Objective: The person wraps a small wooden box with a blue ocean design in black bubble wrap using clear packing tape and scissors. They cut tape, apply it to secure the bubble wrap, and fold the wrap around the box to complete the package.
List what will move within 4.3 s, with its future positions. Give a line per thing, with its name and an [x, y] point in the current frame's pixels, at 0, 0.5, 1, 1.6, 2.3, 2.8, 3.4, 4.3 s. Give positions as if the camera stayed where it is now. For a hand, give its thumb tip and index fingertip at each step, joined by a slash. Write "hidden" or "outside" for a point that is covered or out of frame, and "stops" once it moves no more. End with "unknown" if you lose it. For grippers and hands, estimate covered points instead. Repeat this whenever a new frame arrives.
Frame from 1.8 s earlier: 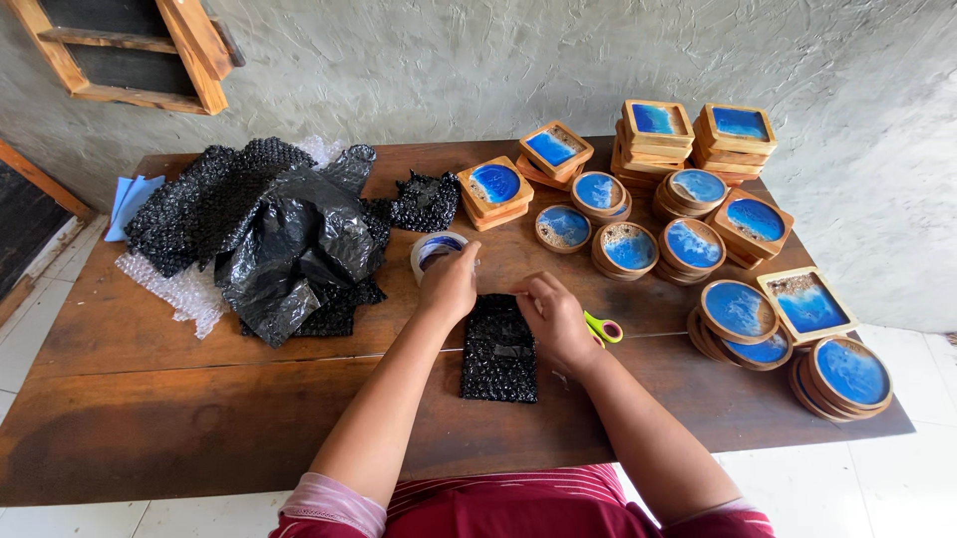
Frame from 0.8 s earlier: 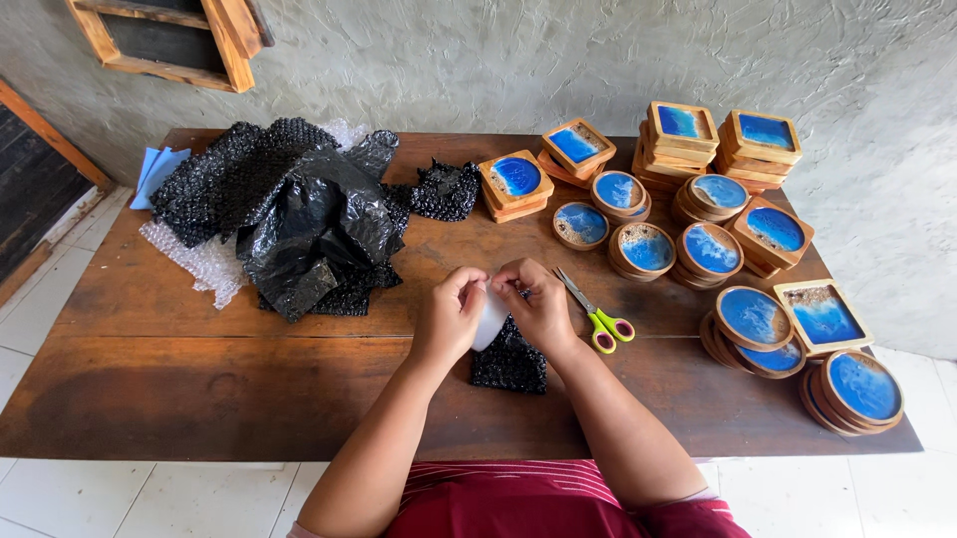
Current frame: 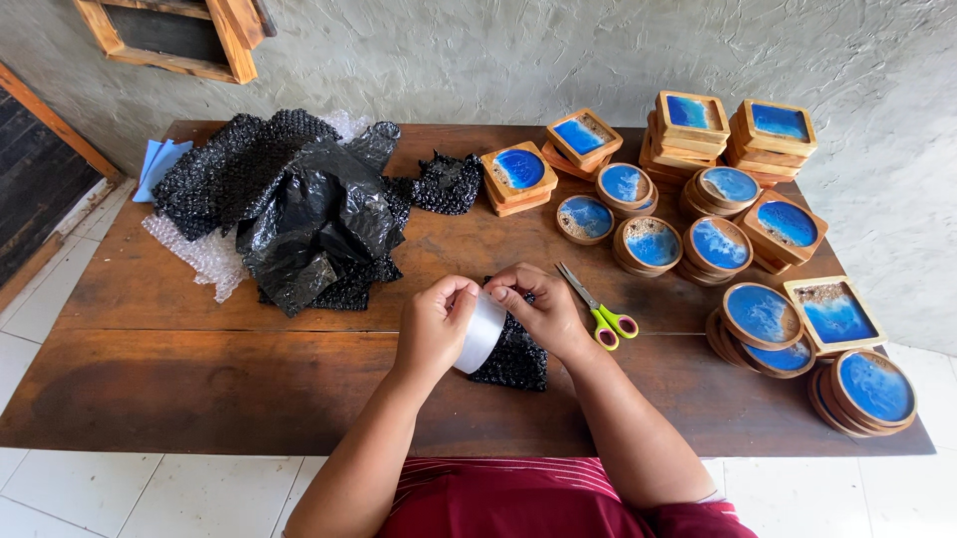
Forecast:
roll of clear packing tape: [476, 330] [477, 342] [475, 340] [451, 350] [458, 338] [456, 338] [497, 341] [502, 336]
left hand: [471, 290]/[480, 293] [476, 303]/[486, 309] [476, 300]/[483, 306] [455, 302]/[464, 311] [445, 293]/[457, 297] [443, 296]/[456, 297] [488, 309]/[500, 296] [510, 334]/[499, 290]
right hand: [493, 286]/[489, 289] [492, 296]/[493, 304] [496, 291]/[496, 303] [531, 277]/[528, 280] [545, 261]/[552, 265] [565, 362]/[576, 366] [513, 312]/[514, 305] [515, 313]/[516, 318]

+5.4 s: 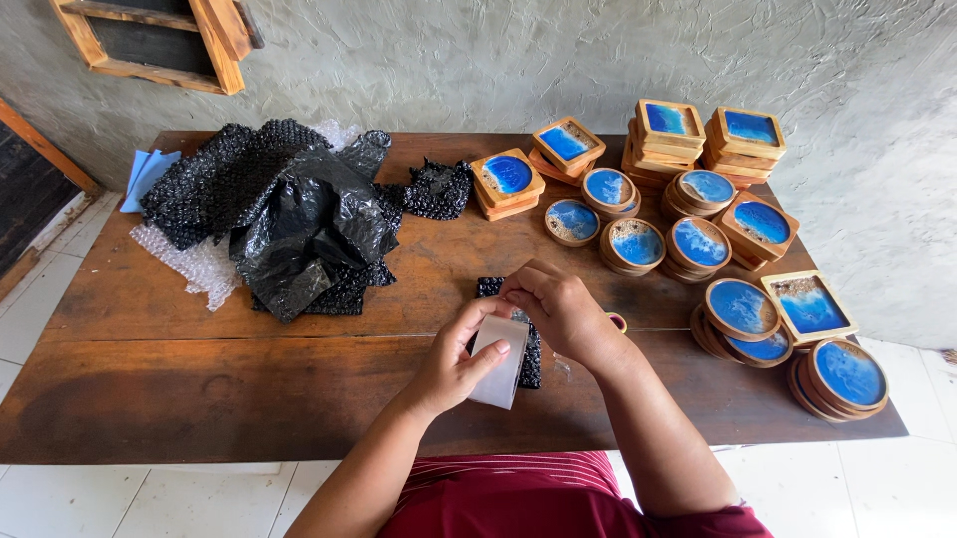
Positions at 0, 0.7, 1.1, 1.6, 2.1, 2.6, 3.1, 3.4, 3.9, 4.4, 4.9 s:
roll of clear packing tape: [498, 359] [487, 353] [489, 349] [482, 347] [484, 353] [481, 356] [490, 361] [486, 359] [483, 361] [480, 367] [450, 289]
green-handled scissors: [612, 320] [612, 320] [591, 312] [590, 333] [591, 339] [597, 338] [572, 338] [575, 339] [579, 336] [578, 340] [605, 312]
left hand: [507, 345]/[512, 309] [498, 337]/[498, 289] [501, 328]/[502, 284] [501, 329]/[499, 279] [505, 336]/[506, 285] [501, 339]/[505, 289] [513, 346]/[518, 294] [510, 346]/[514, 294] [507, 347]/[513, 295] [505, 358]/[508, 285] [470, 286]/[464, 224]
right hand: [506, 292]/[509, 301] [605, 308]/[608, 300] [598, 337]/[606, 316] [607, 373]/[592, 339] [611, 374]/[602, 350] [619, 380]/[599, 354] [595, 376]/[584, 353] [601, 377]/[590, 354] [598, 372]/[587, 355] [603, 382]/[589, 358] [613, 340]/[630, 328]

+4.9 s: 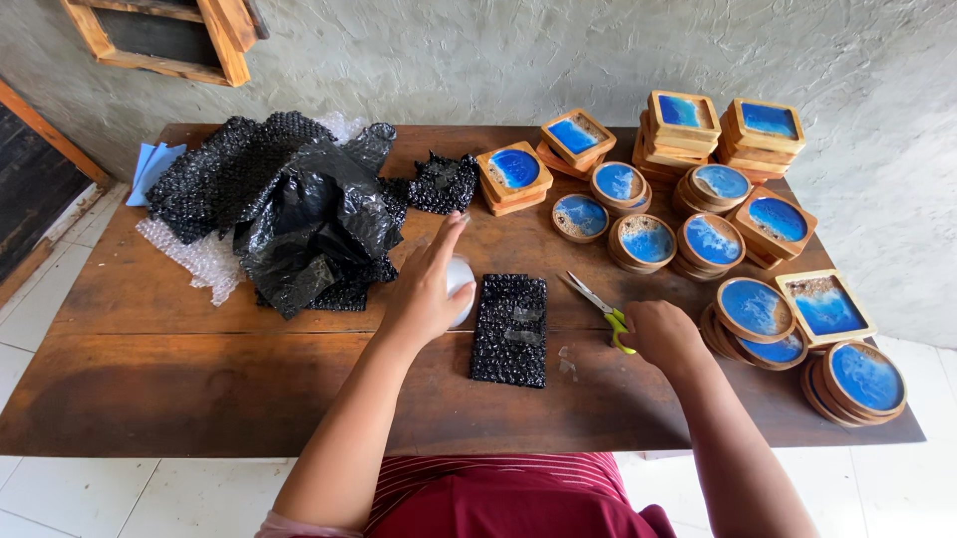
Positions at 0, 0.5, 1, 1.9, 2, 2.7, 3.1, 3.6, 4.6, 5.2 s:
roll of clear packing tape: [450, 290] [429, 272] [436, 277] stops
box wrapped in black bubble wrap: [510, 330] [510, 330] [510, 330] [509, 333] [512, 339] [511, 338] [508, 343] stops
left hand: [470, 287]/[465, 223] [476, 280]/[490, 226] [500, 293]/[496, 222] [510, 316]/[518, 301] [519, 323]/[520, 305] [506, 321]/[511, 309] [500, 324]/[510, 314] [505, 327]/[508, 309] [508, 341]/[511, 320] [494, 338]/[509, 322]
right hand: [617, 340]/[635, 328] [620, 341]/[631, 326] [556, 285]/[558, 280] [544, 269]/[556, 244] [525, 291]/[539, 249] [524, 303]/[519, 262] [527, 311]/[514, 272] [533, 316]/[515, 282] [531, 305]/[530, 303] [510, 309]/[518, 306]

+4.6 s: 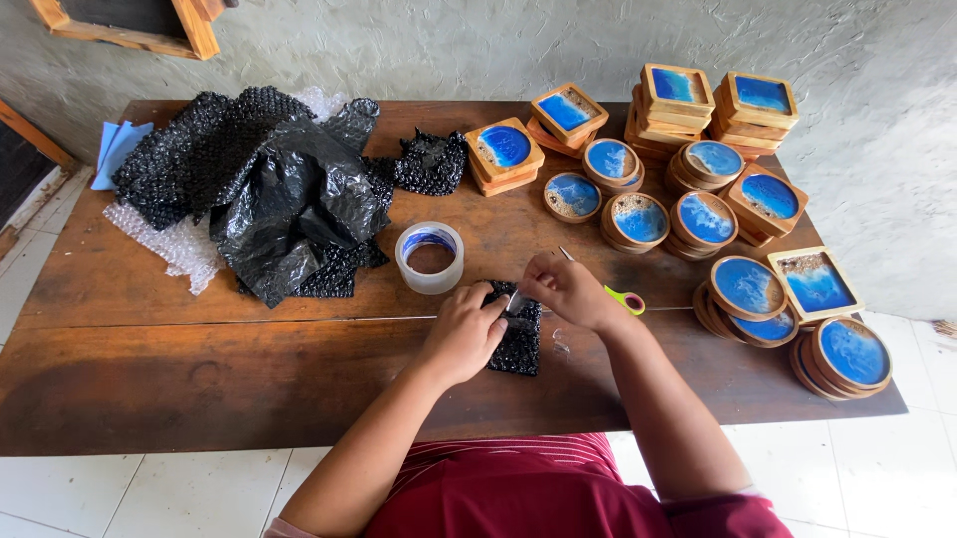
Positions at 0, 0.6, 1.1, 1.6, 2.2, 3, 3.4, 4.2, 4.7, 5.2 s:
roll of clear packing tape: [429, 257] [429, 257] [429, 257] [429, 257] [429, 257] [428, 248] [471, 273] [467, 271] [460, 310] [446, 321]
left hand: [504, 322]/[506, 300] [489, 319]/[504, 303] [488, 321]/[501, 300] [489, 322]/[502, 308] [489, 328]/[498, 320] [454, 276]/[449, 268] [473, 296]/[471, 286] [475, 286]/[468, 275] [473, 300]/[450, 263] [456, 303]/[450, 263]
right hand: [527, 284]/[526, 282] [505, 289]/[512, 286] [505, 293]/[510, 284] [502, 294]/[509, 280] [520, 273]/[521, 268] [509, 279]/[510, 271] [505, 258]/[504, 250] [517, 255]/[518, 260] [481, 264]/[482, 266] [464, 263]/[470, 266]

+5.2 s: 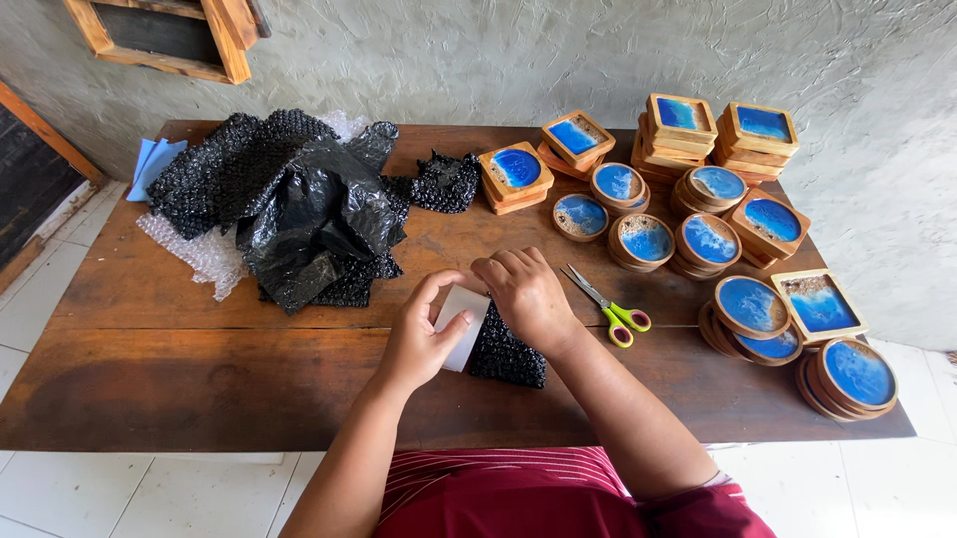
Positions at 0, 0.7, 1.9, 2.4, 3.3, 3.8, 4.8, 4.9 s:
roll of clear packing tape: [459, 327] [457, 328] [471, 329] [478, 333] [490, 348] [482, 349] stops
green-handled scissors: [609, 308] [609, 308] [554, 329] [557, 328] [576, 339] stops
left hand: [469, 311]/[465, 273] [467, 314]/[468, 266] [486, 324]/[480, 264] [492, 333]/[486, 260] [500, 347]/[486, 262] [496, 341]/[510, 297] [496, 342]/[508, 284] [495, 346]/[508, 285]
right hand: [478, 274]/[483, 277] [570, 277]/[564, 253] [565, 374]/[557, 341] [565, 369]/[554, 340] [583, 376]/[569, 350] [583, 375]/[571, 349] [582, 382]/[568, 352] [580, 382]/[566, 353]

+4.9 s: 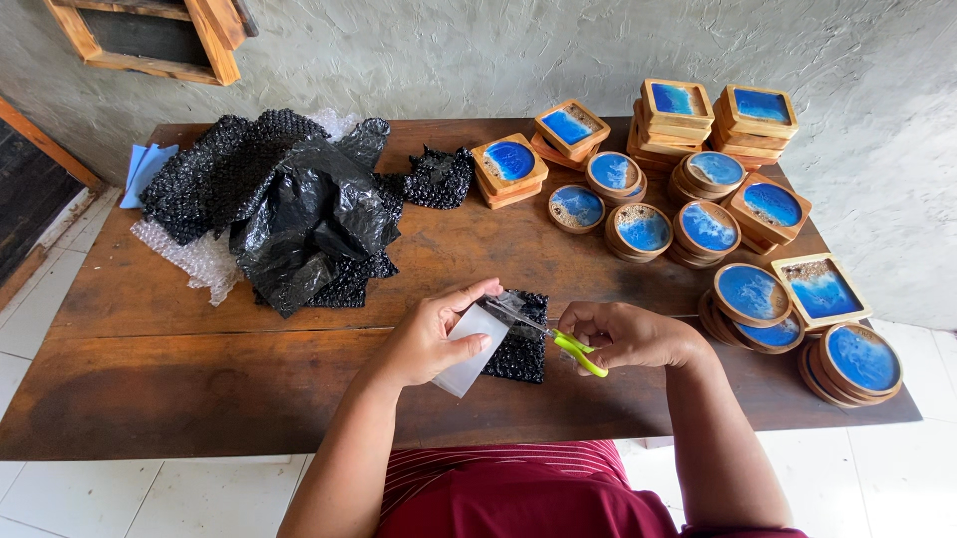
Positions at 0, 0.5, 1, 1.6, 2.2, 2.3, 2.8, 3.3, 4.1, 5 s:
roll of clear packing tape: [468, 350] [470, 355] [471, 354] [470, 350] [468, 355] [470, 355] [474, 354] [467, 355] [461, 371] [423, 268]
green-handled scissors: [556, 335] [555, 340] [554, 341] [554, 338] [549, 344] [549, 342] [546, 346] [545, 347] [573, 332] [589, 308]
left hand: [487, 344]/[498, 281] [490, 348]/[501, 284] [491, 346]/[503, 284] [491, 344]/[502, 280] [484, 342]/[498, 286] [484, 343]/[498, 288] [487, 346]/[503, 290] [484, 347]/[489, 282] [474, 352]/[491, 323] [466, 279]/[476, 227]
right hand: [574, 377]/[560, 348] [572, 379]/[558, 349] [570, 379]/[556, 350] [570, 374]/[556, 347] [567, 382]/[550, 353] [567, 381]/[552, 352] [563, 385]/[543, 356] [565, 382]/[545, 357] [591, 375]/[575, 342] [605, 334]/[616, 323]

